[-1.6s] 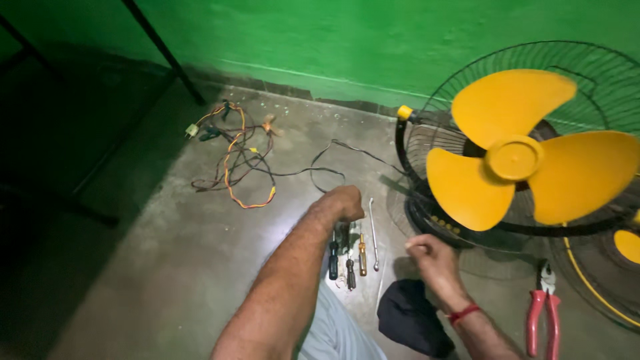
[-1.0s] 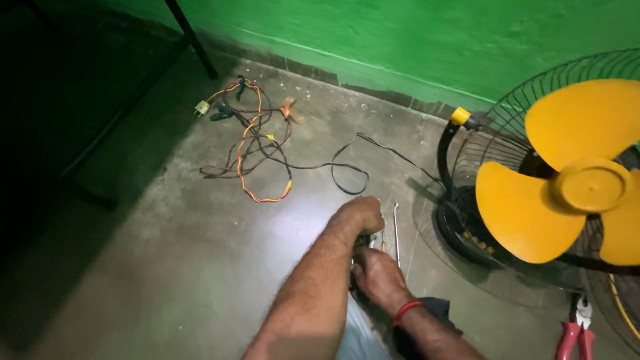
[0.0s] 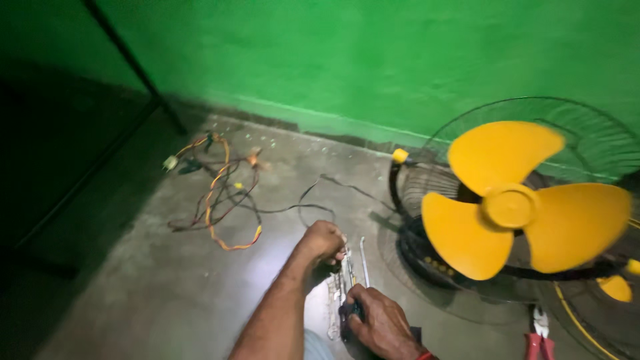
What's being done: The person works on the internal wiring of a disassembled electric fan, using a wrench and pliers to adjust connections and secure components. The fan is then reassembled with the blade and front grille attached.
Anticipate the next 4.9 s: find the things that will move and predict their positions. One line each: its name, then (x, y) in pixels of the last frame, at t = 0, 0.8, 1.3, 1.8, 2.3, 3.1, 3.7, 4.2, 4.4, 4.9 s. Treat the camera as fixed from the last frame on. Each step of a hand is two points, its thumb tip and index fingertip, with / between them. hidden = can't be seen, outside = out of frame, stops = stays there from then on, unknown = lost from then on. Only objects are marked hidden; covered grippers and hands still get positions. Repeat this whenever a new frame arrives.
green-handled screwdriver: (352, 298) (584, 255) outside outside (604, 254) (607, 234) (561, 218) (566, 212) (566, 208) (562, 199)
black table fan with yellow blades: (509, 208) (509, 208) (503, 183) (503, 180) (505, 178) (500, 184) stops
left hand: (342, 240)/(343, 244) (484, 214)/(453, 181) (531, 175)/(455, 174) (525, 171)/(474, 172) (525, 178)/(477, 164) (513, 184)/(466, 167) (513, 188)/(470, 169) (513, 192)/(468, 170) (513, 194)/(471, 171) (516, 195)/(476, 169)
right hand: (352, 318)/(351, 299) (574, 262)/(585, 261) outside outside (597, 269)/(619, 246) (622, 260)/(623, 229) (588, 254)/(579, 224) (596, 252)/(585, 221) (595, 246)/(585, 214) (591, 231)/(594, 220)

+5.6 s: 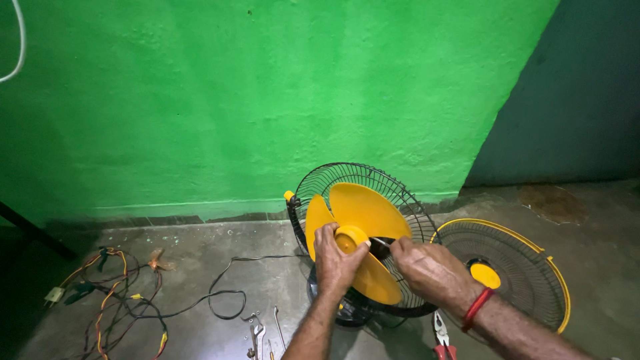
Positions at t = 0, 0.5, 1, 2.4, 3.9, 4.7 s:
right hand: (410, 263)/(405, 254) (403, 262)/(401, 252) (402, 258)/(404, 255) (410, 255)/(408, 251) (397, 256)/(408, 258) (405, 260)/(407, 254)

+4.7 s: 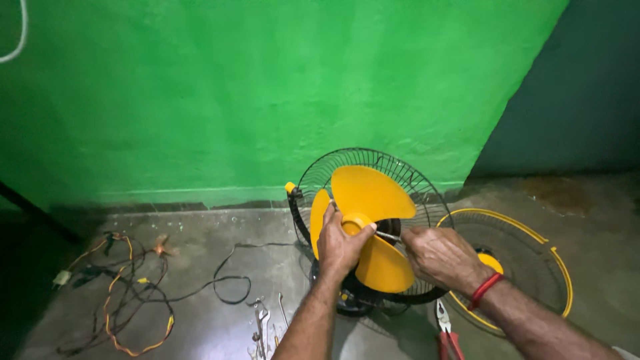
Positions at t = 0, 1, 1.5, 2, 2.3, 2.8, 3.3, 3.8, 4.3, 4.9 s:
green-handled screwdriver: (398, 239) (419, 232) (409, 273) (398, 265) (396, 263) (390, 261) (385, 257) stops
black table fan with yellow blades: (356, 226) (359, 230) (360, 228) (365, 228) stops
left hand: (374, 226)/(347, 211) (354, 211)/(341, 234) (368, 237)/(346, 207) (376, 242)/(354, 206) (386, 236)/(354, 206) (379, 237)/(354, 204) (382, 241)/(355, 205) (382, 241)/(354, 204) (383, 240)/(352, 204) (384, 243)/(361, 195)
right hand: (410, 248)/(412, 242) (433, 247)/(429, 237) (415, 278)/(415, 277) (404, 272)/(404, 271) (401, 268)/(402, 267) (392, 262)/(395, 263) (389, 258)/(389, 261) (392, 261)/(395, 266) (395, 262)/(397, 265) (391, 258)/(393, 260)

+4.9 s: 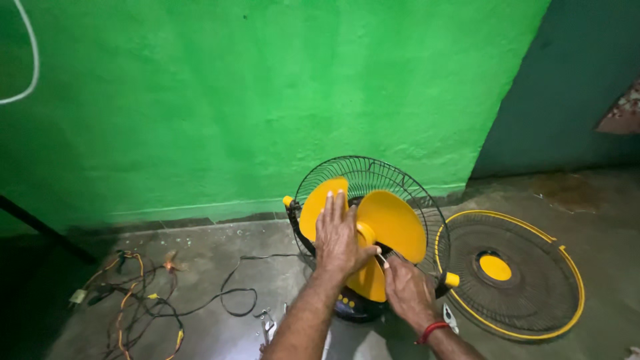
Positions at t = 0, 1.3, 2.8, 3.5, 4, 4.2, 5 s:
black table fan with yellow blades: (362, 236) (362, 238) (358, 249) (358, 241) (360, 238) stops
left hand: (377, 251)/(353, 204) (367, 262)/(355, 204) (324, 284)/(320, 249) (332, 266)/(324, 258) (349, 260)/(358, 207) (352, 265)/(356, 209) (376, 258)/(353, 209)
right hand: (387, 265)/(389, 267) (388, 270)/(390, 273) (391, 279)/(392, 281) (392, 276)/(392, 273) (392, 267)/(388, 267) (392, 268)/(390, 268) (395, 265)/(396, 271)

